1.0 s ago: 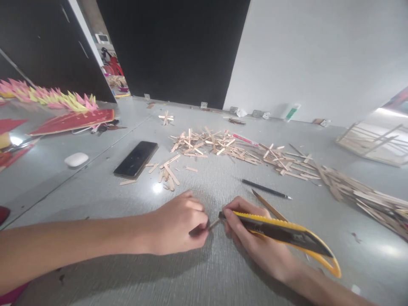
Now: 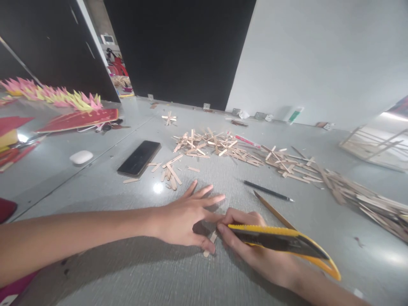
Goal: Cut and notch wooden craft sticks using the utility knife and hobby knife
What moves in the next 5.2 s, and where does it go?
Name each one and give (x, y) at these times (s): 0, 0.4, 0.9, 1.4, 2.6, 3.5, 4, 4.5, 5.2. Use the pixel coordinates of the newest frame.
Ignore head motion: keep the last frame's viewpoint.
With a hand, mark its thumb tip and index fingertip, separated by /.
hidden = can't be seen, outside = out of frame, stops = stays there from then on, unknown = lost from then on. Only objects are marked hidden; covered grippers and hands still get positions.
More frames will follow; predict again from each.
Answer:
yellow and black utility knife: (282, 240) (281, 241) (277, 245) (277, 243) (280, 248) (281, 249) (280, 258) (283, 249) (280, 255)
left hand: (217, 260)/(231, 228) (215, 270)/(232, 233) (221, 263)/(224, 237) stops

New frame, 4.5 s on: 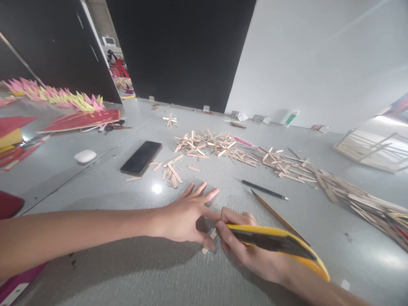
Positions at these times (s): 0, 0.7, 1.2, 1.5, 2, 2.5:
wooden craft stick with a slot: (213, 235) (212, 233) (213, 233) (212, 242) (210, 207) (217, 213)
yellow and black utility knife: (277, 241) (273, 246) (278, 242) (295, 242) (276, 239) (277, 241)
left hand: (219, 255)/(225, 230) (219, 256)/(222, 231) (218, 257)/(225, 214) (202, 236)/(206, 237) (209, 202)/(210, 208) (215, 204)/(206, 239)
right hand: (218, 223)/(228, 241) (218, 225)/(225, 242) (220, 222)/(229, 240) (231, 211)/(237, 232) (232, 214)/(239, 235) (231, 217)/(234, 234)

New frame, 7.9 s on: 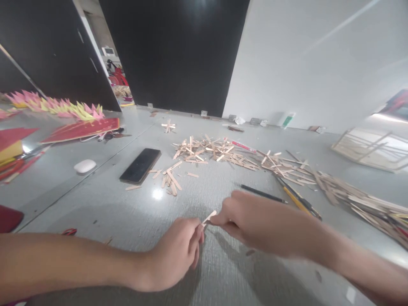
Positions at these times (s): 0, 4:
wooden craft stick with a slot: (205, 223) (203, 206)
left hand: (200, 240)/(198, 247) (198, 207)/(198, 242)

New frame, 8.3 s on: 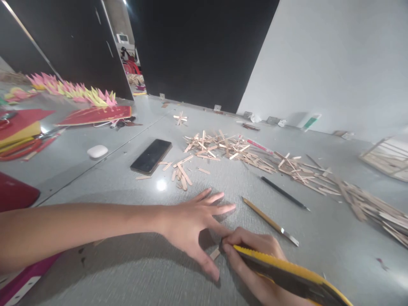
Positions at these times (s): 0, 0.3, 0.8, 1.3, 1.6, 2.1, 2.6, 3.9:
wooden craft stick with a slot: (217, 252) (218, 251) (218, 250) (218, 251) (218, 252) (218, 252) (218, 252) (210, 231)
yellow and black utility knife: (290, 275) (297, 271) (292, 274) (283, 263) (289, 267) (292, 268) hidden (307, 233)
left hand: (216, 290)/(242, 245) (219, 294)/(243, 245) (217, 290)/(238, 244) (224, 292)/(233, 250) (225, 288)/(230, 248) (224, 285)/(234, 246) (224, 289)/(237, 247) (215, 256)/(217, 230)
right hand: (225, 246)/(230, 266) (228, 241)/(234, 263) (226, 244)/(232, 263) (226, 256)/(218, 251) (228, 244)/(231, 266) (227, 240)/(237, 266) unknown

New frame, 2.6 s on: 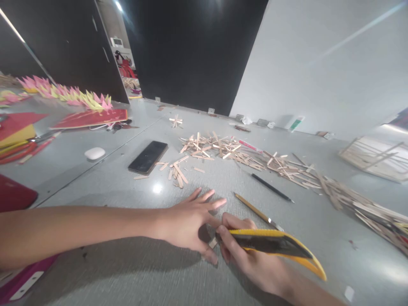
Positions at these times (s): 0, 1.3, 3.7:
wooden craft stick with a slot: (213, 242) (205, 224) (218, 224)
yellow and black utility knife: hidden (289, 220) (291, 211)
slim gold hobby knife: (258, 212) (258, 212) (232, 247)
left hand: (218, 273)/(230, 237) (210, 245)/(212, 222) (219, 225)/(205, 247)

